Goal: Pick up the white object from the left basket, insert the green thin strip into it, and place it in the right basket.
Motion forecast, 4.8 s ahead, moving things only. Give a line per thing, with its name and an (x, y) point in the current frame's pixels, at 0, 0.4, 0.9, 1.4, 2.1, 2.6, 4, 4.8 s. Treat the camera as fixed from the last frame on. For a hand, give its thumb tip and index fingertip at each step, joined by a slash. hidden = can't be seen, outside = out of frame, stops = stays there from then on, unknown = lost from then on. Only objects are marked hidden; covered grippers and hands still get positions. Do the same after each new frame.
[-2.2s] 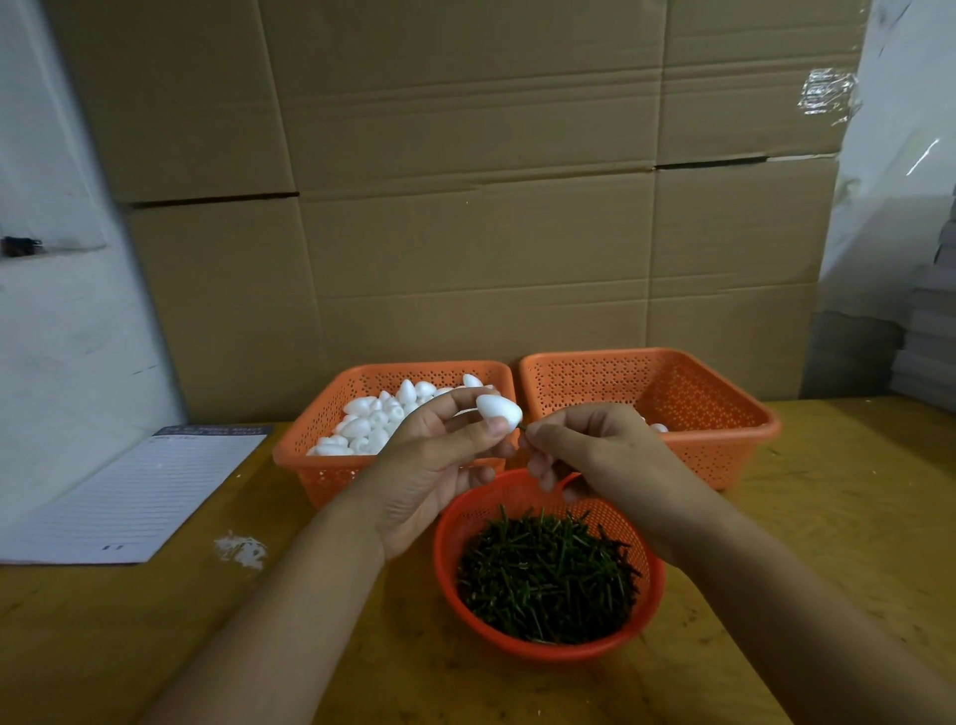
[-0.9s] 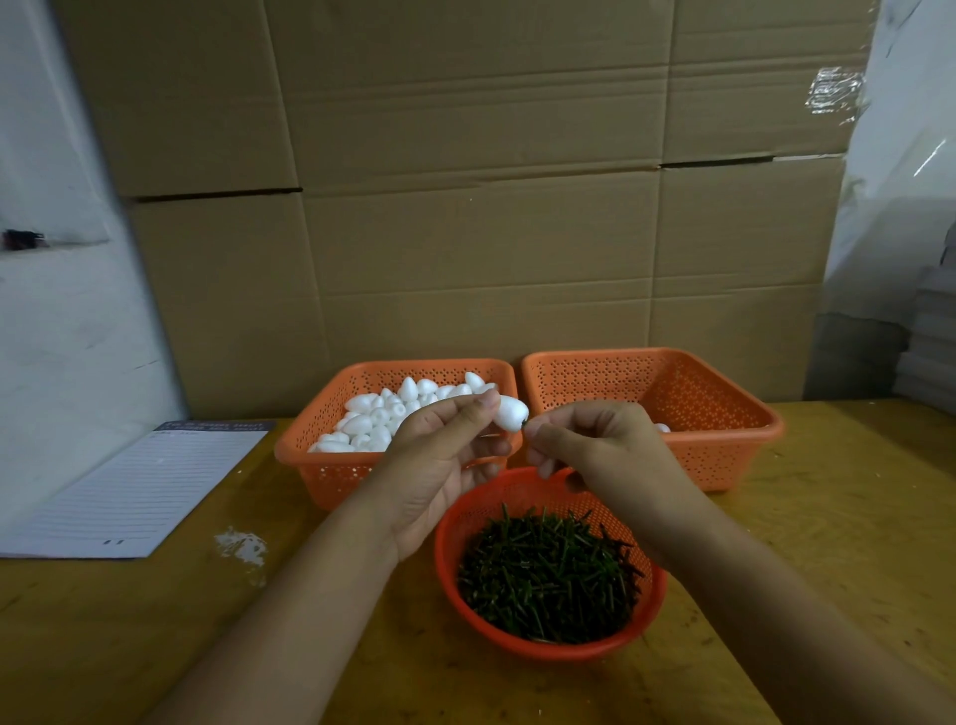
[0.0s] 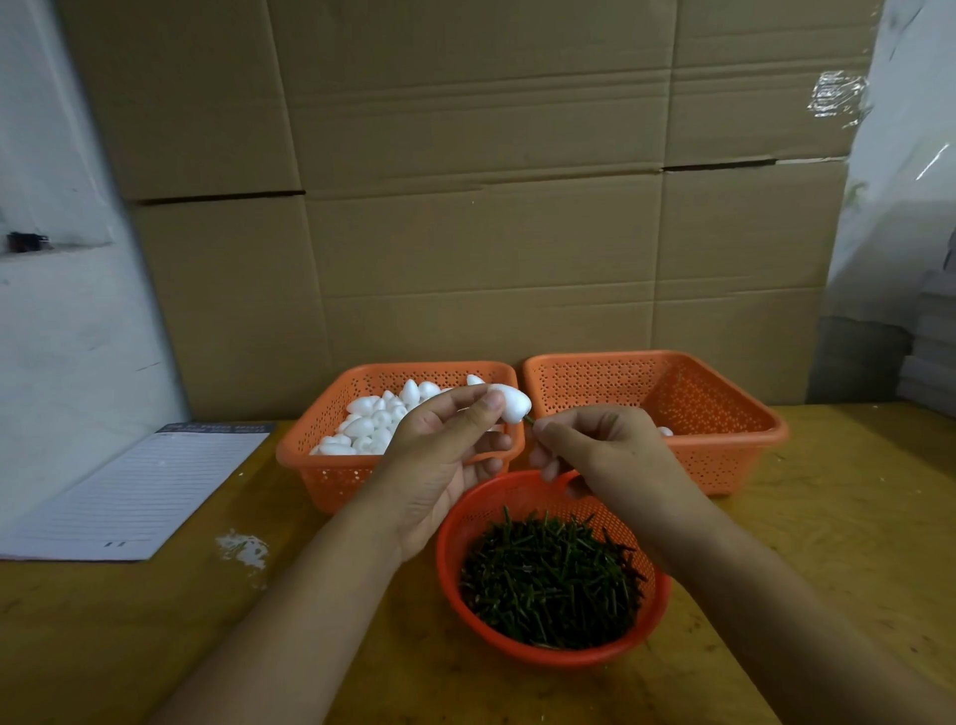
white foam bud: (511, 402) (509, 404) (521, 405) (631, 395) (647, 424) stops
white foam bud: hidden hidden hidden hidden hidden hidden (504, 409) (514, 430)
thin green stem: (530, 420) (526, 424) (541, 422) (638, 408) hidden hidden hidden hidden
left hand: (503, 398)/(511, 393) (510, 413)/(518, 401) (501, 401)/(503, 392) (409, 389)/(417, 378) (405, 411)/(416, 392) (418, 443)/(423, 431) (504, 412)/(521, 403) (516, 436)/(529, 407)
right hand: (536, 420)/(526, 448) (529, 418)/(525, 457) (548, 422)/(541, 450) (633, 417)/(619, 419) (524, 531)/(525, 532) (524, 583)/(513, 558) (525, 572)/(513, 562) (522, 574)/(511, 562)

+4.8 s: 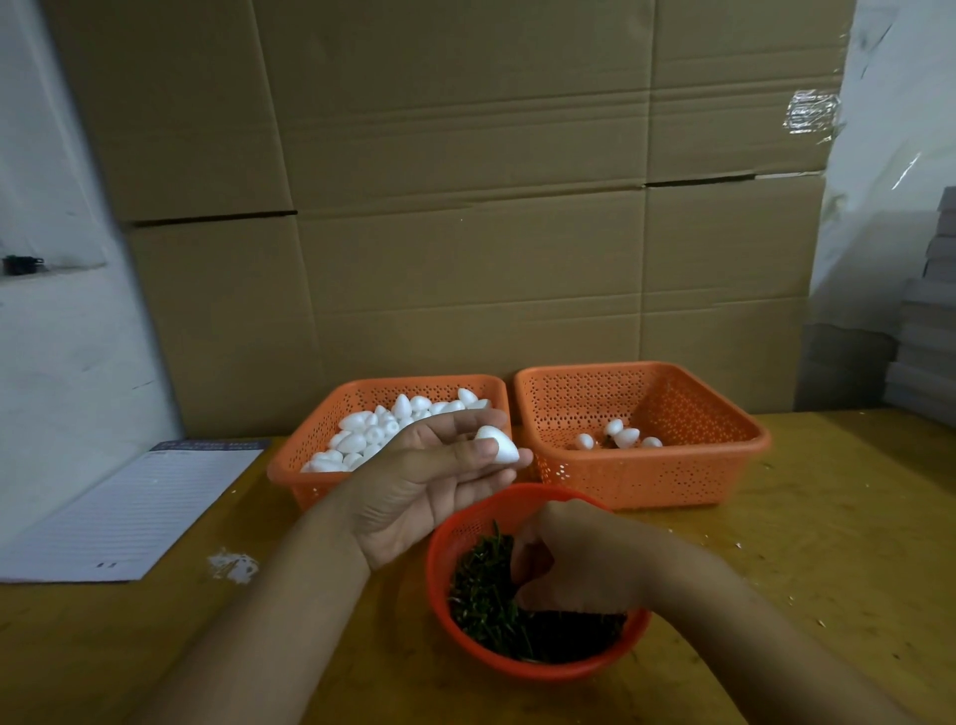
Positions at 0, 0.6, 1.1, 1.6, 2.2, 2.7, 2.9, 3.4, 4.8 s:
white foam bud: (497, 445) (490, 437) (484, 429) (473, 424) (484, 429) (495, 440) (497, 442) (502, 446) (498, 429)
thin green stem: hidden hidden hidden hidden (504, 448) (510, 461) (510, 463) (513, 467) (514, 447)
left hand: (499, 451)/(512, 423) (508, 458)/(509, 415) (497, 439)/(510, 412) (477, 422)/(492, 404) (488, 445)/(496, 414) (501, 457)/(503, 426) (503, 458)/(504, 429) (512, 464)/(514, 434) (495, 439)/(498, 413)
right hand: (510, 588)/(500, 576) (514, 564)/(502, 567) (514, 541)/(507, 552) (525, 453)/(509, 452) (510, 466)/(507, 458) (513, 469)/(529, 461) (512, 470)/(542, 466) (518, 470)/(548, 465) (520, 442)/(515, 471)

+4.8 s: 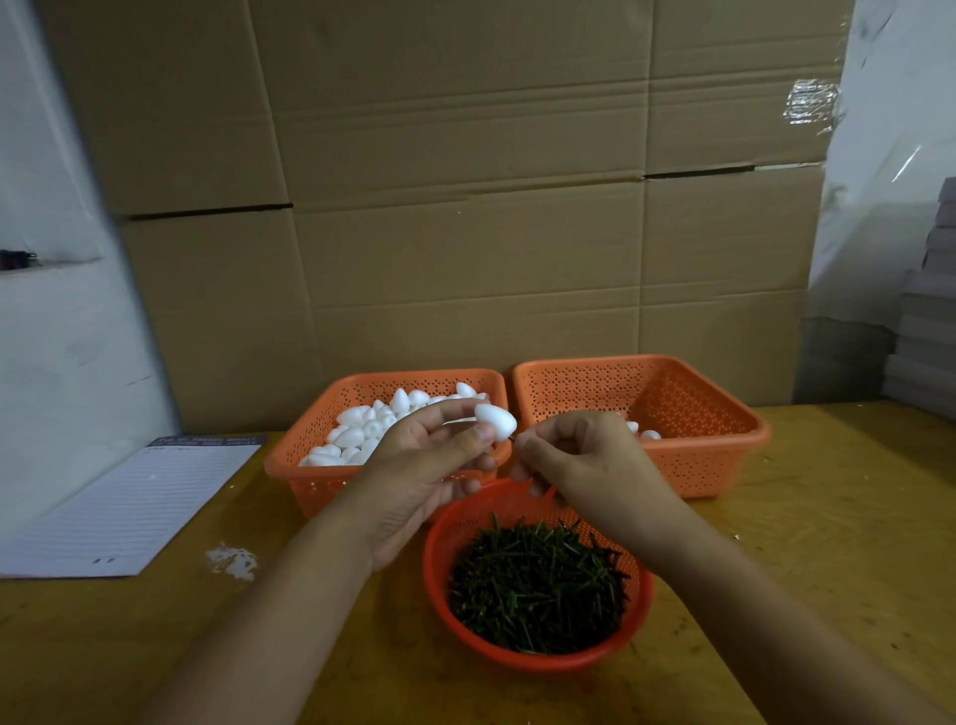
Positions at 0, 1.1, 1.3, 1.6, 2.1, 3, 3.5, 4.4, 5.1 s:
left hand: (493, 431)/(497, 406) (491, 423)/(494, 405) (495, 427)/(495, 412) (494, 426)/(498, 409) (505, 420)/(496, 396) (511, 426)/(508, 398) (507, 422)/(515, 407) (484, 402)/(503, 396) (483, 403)/(501, 408)
right hand: (518, 435)/(514, 464) (517, 441)/(515, 454) (516, 443)/(512, 460) (509, 440)/(507, 468) (498, 451)/(502, 465) (494, 447)/(507, 468) (500, 447)/(501, 471) (505, 444)/(504, 471) (501, 453)/(499, 479)

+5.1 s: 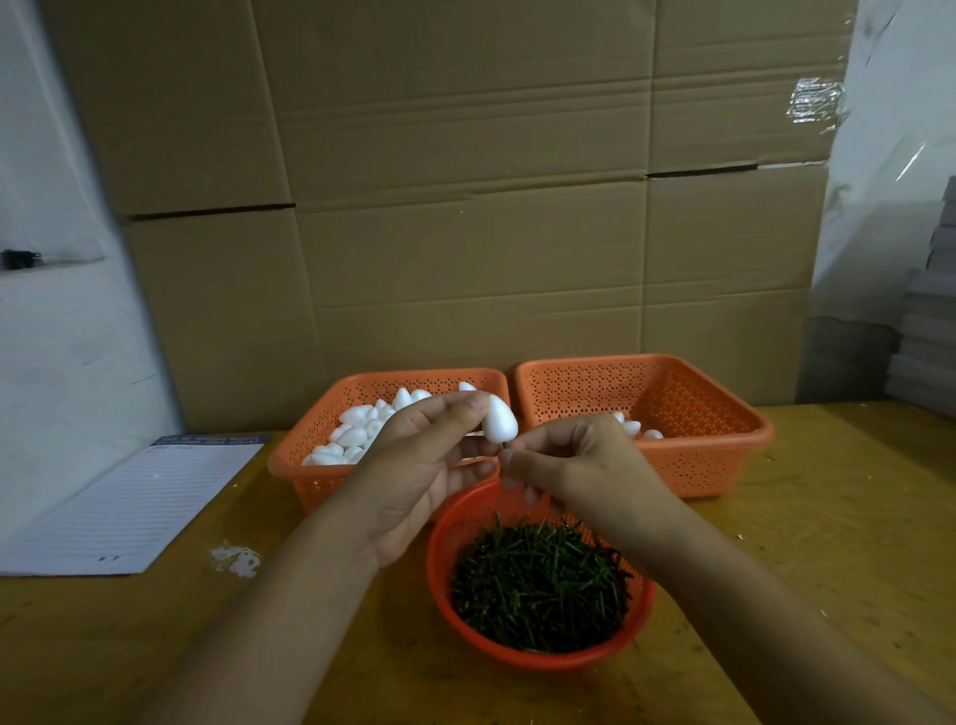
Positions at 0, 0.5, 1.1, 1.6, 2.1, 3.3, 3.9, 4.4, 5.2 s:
white foam bud: (499, 420) (506, 416) (629, 402) hidden hidden hidden hidden hidden hidden
white foam bud: hidden hidden hidden hidden hidden (443, 395) (423, 410) (446, 420) (463, 432)
left hand: (486, 402)/(504, 407) (501, 424)/(506, 399) (352, 393)/(370, 386) (404, 430)/(420, 428) (446, 428)/(464, 429) (436, 385)/(460, 396) (419, 399)/(445, 399) (441, 411)/(458, 416) (458, 424)/(480, 421)
right hand: (504, 452)/(502, 477) (507, 448)/(504, 474) (619, 418)/(607, 434) (621, 421)/(608, 422) (526, 561)/(502, 533) (529, 572)/(500, 541) (543, 525)/(511, 530) (522, 467)/(504, 454) (520, 466)/(535, 467)

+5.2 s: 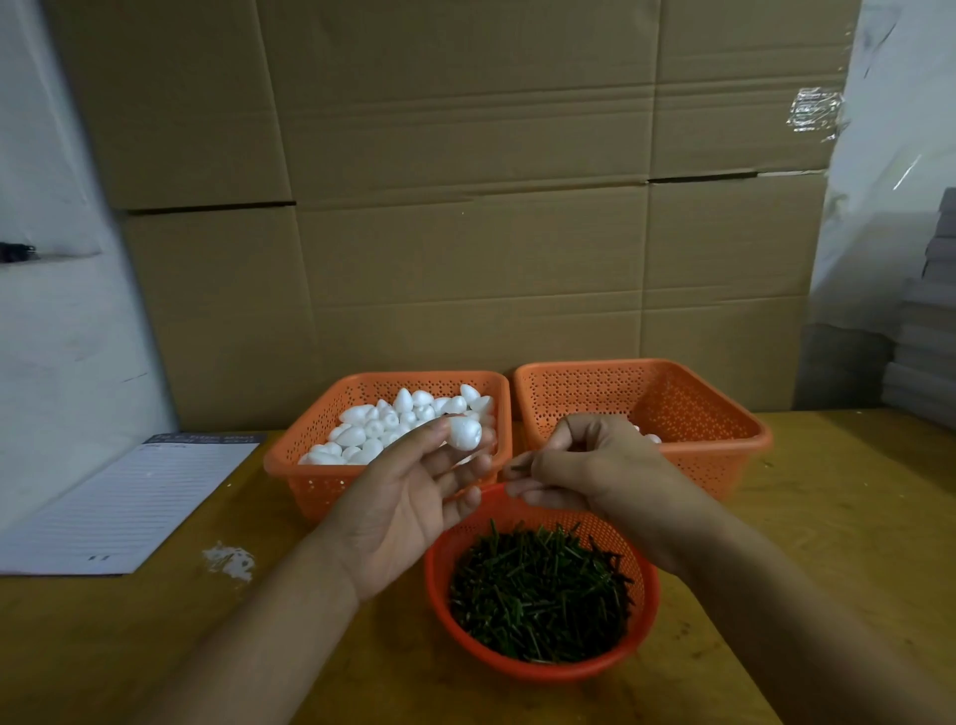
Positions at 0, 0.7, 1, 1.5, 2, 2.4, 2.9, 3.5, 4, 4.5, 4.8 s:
white foam bud: (465, 433) (449, 433) (451, 429) (450, 427) (462, 433) (469, 437) (458, 435) (467, 441) (466, 418) (448, 420) (452, 423)
thin green stem: (518, 466) (521, 508) (522, 524) (520, 522) (528, 504) (528, 504) (529, 503) (530, 501) (526, 493) (517, 454) (520, 434)
left hand: (459, 425)/(481, 423) (456, 429)/(472, 397) (454, 431)/(458, 407) (461, 434)/(460, 412) (476, 455)/(465, 418) (477, 459)/(480, 413) (483, 459)/(473, 417) (486, 468)/(484, 423) (468, 417)/(496, 412) (451, 421)/(468, 416) (457, 422)/(472, 418)
right hand: (521, 469)/(536, 470) (531, 540)/(539, 538) (522, 510)/(515, 518) (522, 511)/(510, 521) (527, 506)/(516, 511) (527, 507)/(516, 512) (525, 508)/(515, 518) (524, 507)/(515, 517) (521, 497)/(514, 507) (518, 470)/(503, 460) (517, 449)/(515, 450)

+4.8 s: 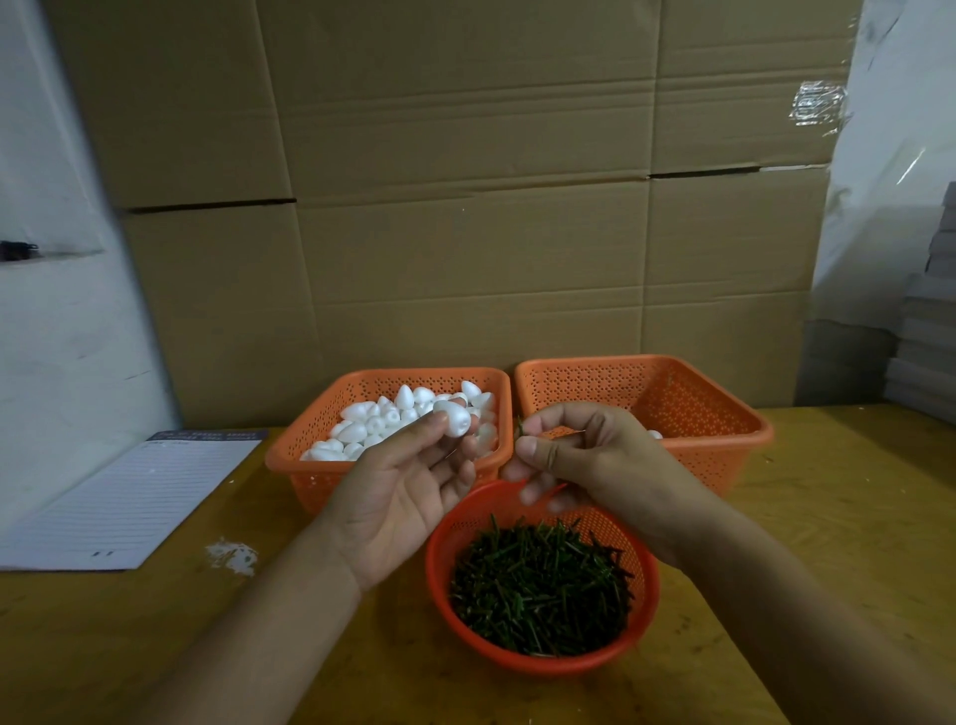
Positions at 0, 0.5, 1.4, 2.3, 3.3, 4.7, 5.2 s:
white foam bud: (453, 419) (470, 426) (489, 443) (495, 448) (487, 433) (480, 418) (490, 417)
thin green stem: (520, 429) (508, 447) (509, 463) (511, 468) (501, 455) (490, 447) (494, 445)
left hand: (457, 418)/(472, 414) (477, 437)/(486, 416) (499, 460)/(505, 429) (505, 460)/(512, 437) (488, 440)/(495, 422) (476, 422)/(493, 396) (485, 419)/(493, 398)
right hand: (517, 444)/(515, 445) (515, 466)/(517, 473) (513, 472)/(517, 481) (509, 476)/(512, 486) (509, 458)/(504, 481) (495, 457)/(488, 472) (497, 454)/(489, 471)

